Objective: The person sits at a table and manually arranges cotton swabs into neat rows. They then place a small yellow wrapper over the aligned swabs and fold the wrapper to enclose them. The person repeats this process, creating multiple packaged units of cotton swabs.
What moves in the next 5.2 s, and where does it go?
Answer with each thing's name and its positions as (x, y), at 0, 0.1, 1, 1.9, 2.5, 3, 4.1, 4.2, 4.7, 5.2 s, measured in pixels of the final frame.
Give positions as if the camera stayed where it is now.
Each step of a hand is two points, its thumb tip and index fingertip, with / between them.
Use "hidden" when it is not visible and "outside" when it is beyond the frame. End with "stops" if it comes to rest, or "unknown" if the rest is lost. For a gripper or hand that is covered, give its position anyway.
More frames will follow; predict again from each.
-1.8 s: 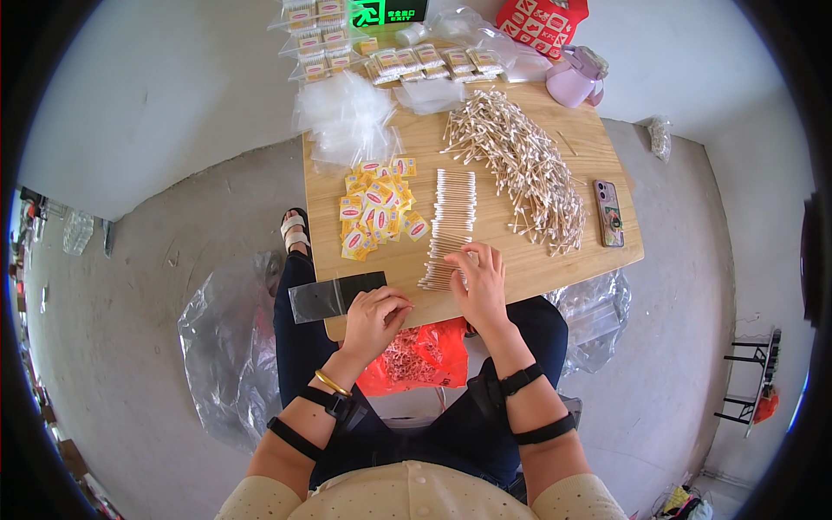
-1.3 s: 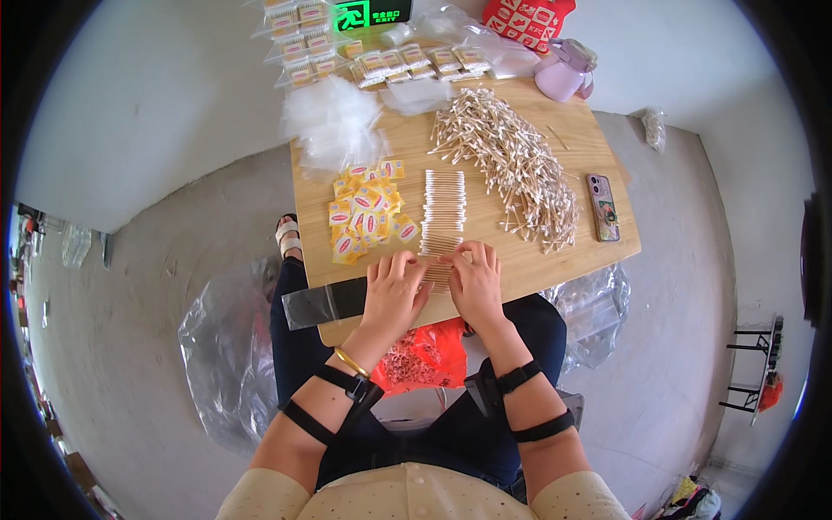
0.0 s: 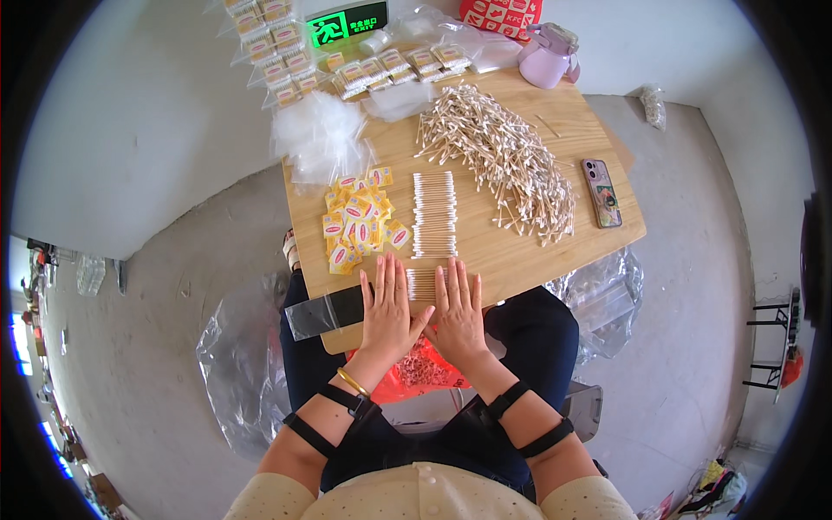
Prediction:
left hand: (435, 308)/(403, 263) (438, 309)/(413, 263) (427, 315)/(397, 266) (421, 334)/(400, 290) (419, 339)/(405, 302) (422, 336)/(404, 295) (423, 336)/(405, 288) (423, 335)/(405, 287) (432, 336)/(418, 292) (431, 335)/(420, 293)

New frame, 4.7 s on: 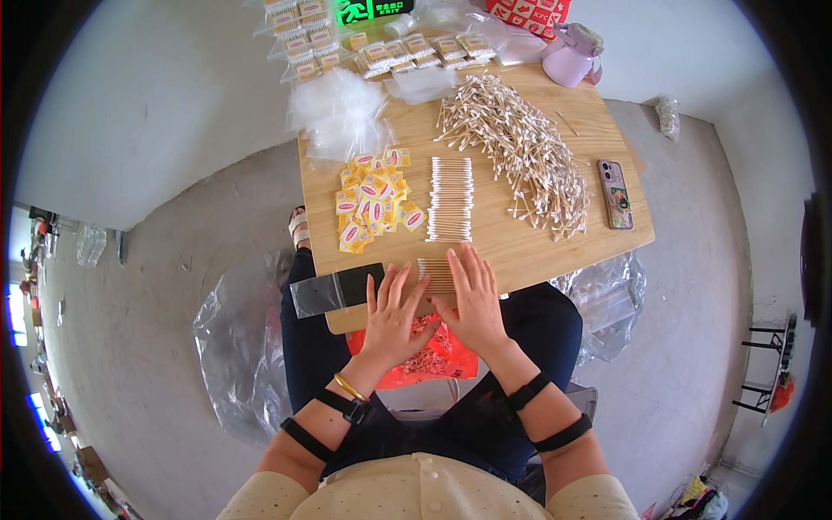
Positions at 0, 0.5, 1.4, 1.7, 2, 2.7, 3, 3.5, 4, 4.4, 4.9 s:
single cotton swab: hidden (434, 273) (417, 322) (414, 354) (414, 356) hidden hidden hidden hidden hidden hidden
single cotton swab: hidden hidden hidden hidden hidden (446, 238) (444, 239) (437, 257) hidden hidden hidden
left hand: (438, 323)/(428, 277) (437, 322)/(430, 278) (411, 321)/(410, 321) (407, 353)/(403, 351) (406, 361)/(401, 357) (402, 356)/(397, 345) (400, 355)/(396, 345) (404, 355)/(401, 346) (405, 346)/(402, 338) (413, 305)/(409, 301) (412, 304)/(409, 302)
right hand: (437, 298)/(453, 255) (441, 273)/(442, 269) (423, 336)/(430, 332) (420, 364)/(429, 360) (420, 365)/(432, 363) (456, 252)/(456, 250) (451, 245)/(452, 244) (444, 254)/(445, 254) (460, 257)/(454, 251) (449, 316)/(437, 294) (447, 309)/(435, 289)

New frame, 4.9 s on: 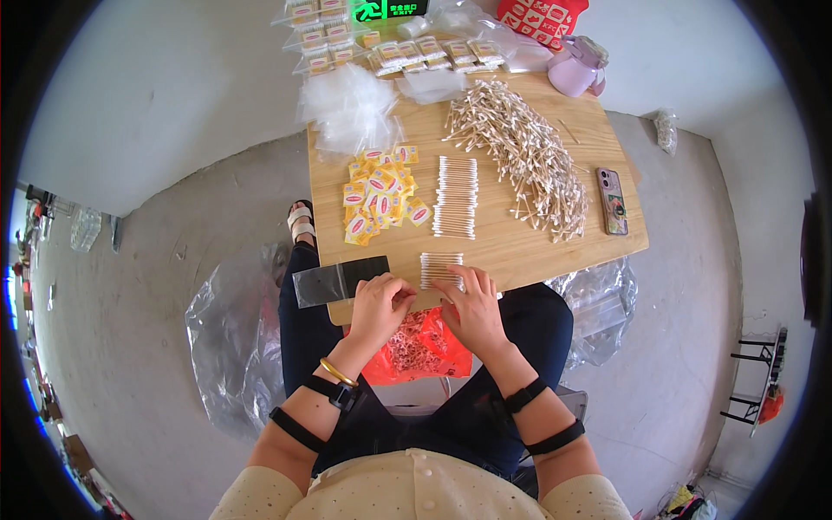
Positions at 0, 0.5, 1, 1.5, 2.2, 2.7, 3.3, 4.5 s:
bunch of cotton swabs: (441, 270) (441, 270) (441, 270) (441, 270) (439, 272) (439, 274) (428, 274) (388, 273)
left hand: (413, 299)/(410, 296) (413, 298)/(410, 296) (413, 298)/(409, 296) (413, 299)/(409, 296) (426, 288)/(418, 257) (435, 285)/(421, 249) (435, 297)/(408, 248) (339, 256)/(341, 252)
right hand: (447, 305)/(437, 284) (450, 298)/(438, 275) (450, 288)/(440, 268) (451, 280)/(441, 261) (449, 292)/(457, 252) (438, 302)/(457, 253) (421, 306)/(443, 256) (375, 308)/(399, 253)

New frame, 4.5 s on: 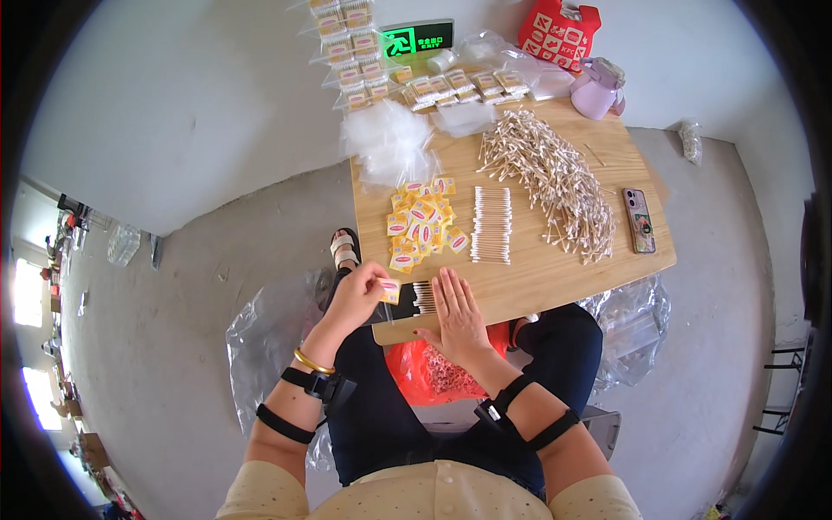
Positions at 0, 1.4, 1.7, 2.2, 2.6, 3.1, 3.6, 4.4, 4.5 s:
bunch of cotton swabs: (429, 296) (434, 296) (433, 296) (442, 299) (433, 298) (433, 299) (437, 297) (413, 297) (409, 298)
yellow paper label: (389, 291) (434, 298) (433, 299) (437, 299) (428, 298) (431, 299) (422, 298) (408, 296) (404, 295)
left hand: (383, 281)/(385, 277) (429, 303)/(406, 261) (440, 305)/(418, 259) (434, 303)/(435, 281) (407, 291)/(407, 274) (400, 298)/(389, 297) (426, 292)/(428, 285) (385, 303)/(378, 302) (385, 299)/(377, 300)
right hand: (417, 330)/(439, 278) (445, 304)/(456, 263) (436, 299)/(439, 261) (462, 317)/(460, 279) (422, 333)/(441, 280) (422, 331)/(441, 279) unknown

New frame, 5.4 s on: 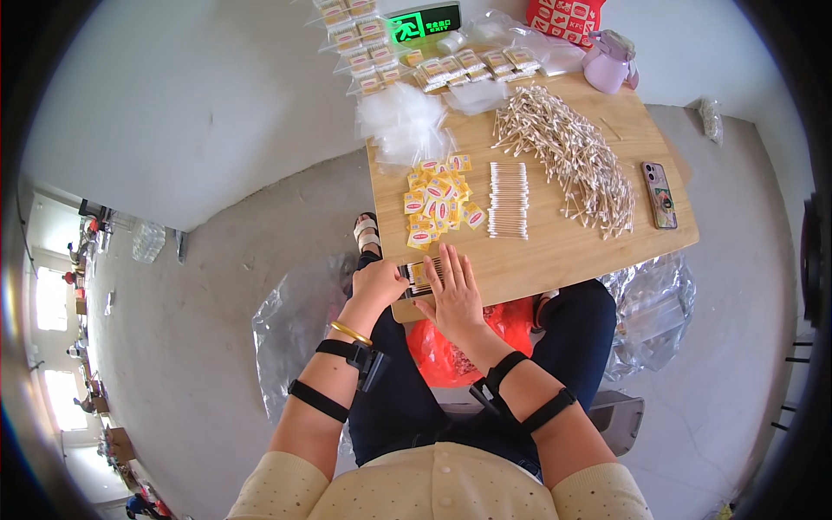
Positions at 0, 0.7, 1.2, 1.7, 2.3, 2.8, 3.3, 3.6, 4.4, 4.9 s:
bunch of cotton swabs: (424, 277) (417, 278) (415, 277) (404, 278) (417, 281) (417, 281) (416, 284) (413, 285) (407, 285) (404, 286)
clear plastic bag: (402, 281) (401, 282) (403, 282) (381, 284) (391, 284) (399, 283) stops
left hand: (404, 283)/(396, 285) (397, 278)/(387, 282) (402, 277)/(390, 281) (376, 277)/(354, 264) (401, 279)/(400, 282) (382, 270)/(391, 282) (385, 265)/(385, 291) (385, 265)/(386, 289) (384, 265)/(394, 285) (382, 266)/(387, 287)
right hand: (415, 301)/(429, 256) (410, 303)/(424, 257) (406, 309)/(418, 261) (413, 303)/(432, 255) (416, 311)/(438, 258) (422, 305)/(439, 255) (418, 307)/(434, 255) (412, 310)/(431, 257) (401, 313)/(423, 260) (416, 304)/(428, 259)

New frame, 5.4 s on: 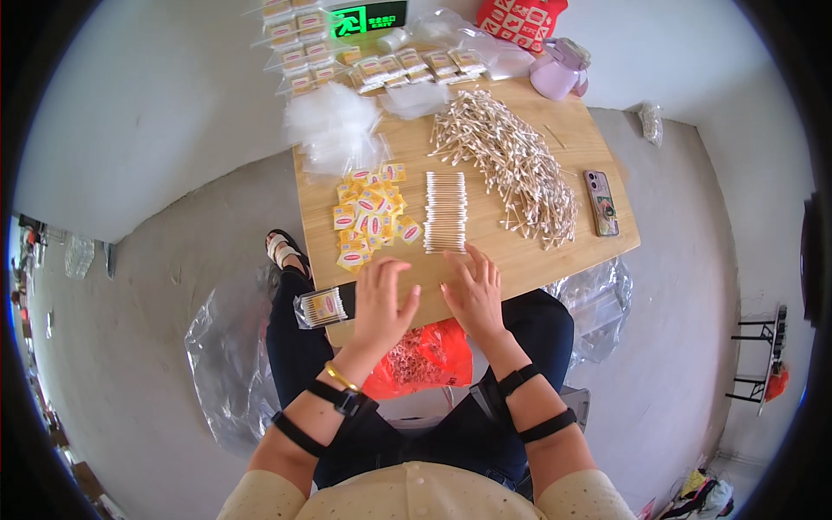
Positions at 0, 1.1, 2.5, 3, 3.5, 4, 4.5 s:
bunch of cotton swabs: (445, 235) (445, 238) (441, 242) (441, 245) (455, 258) (435, 261) (435, 261)
left hand: (411, 285)/(402, 266) (429, 278)/(431, 249) (429, 278)/(422, 258) (430, 282)/(423, 258) (457, 293)/(439, 244) (444, 286)/(413, 236) (447, 286)/(416, 235)
right hand: (447, 287)/(450, 252) (447, 265)/(443, 242) (455, 240)/(446, 228) (459, 241)/(448, 232) (464, 272)/(469, 239) (427, 288)/(448, 240) (425, 287)/(448, 239)

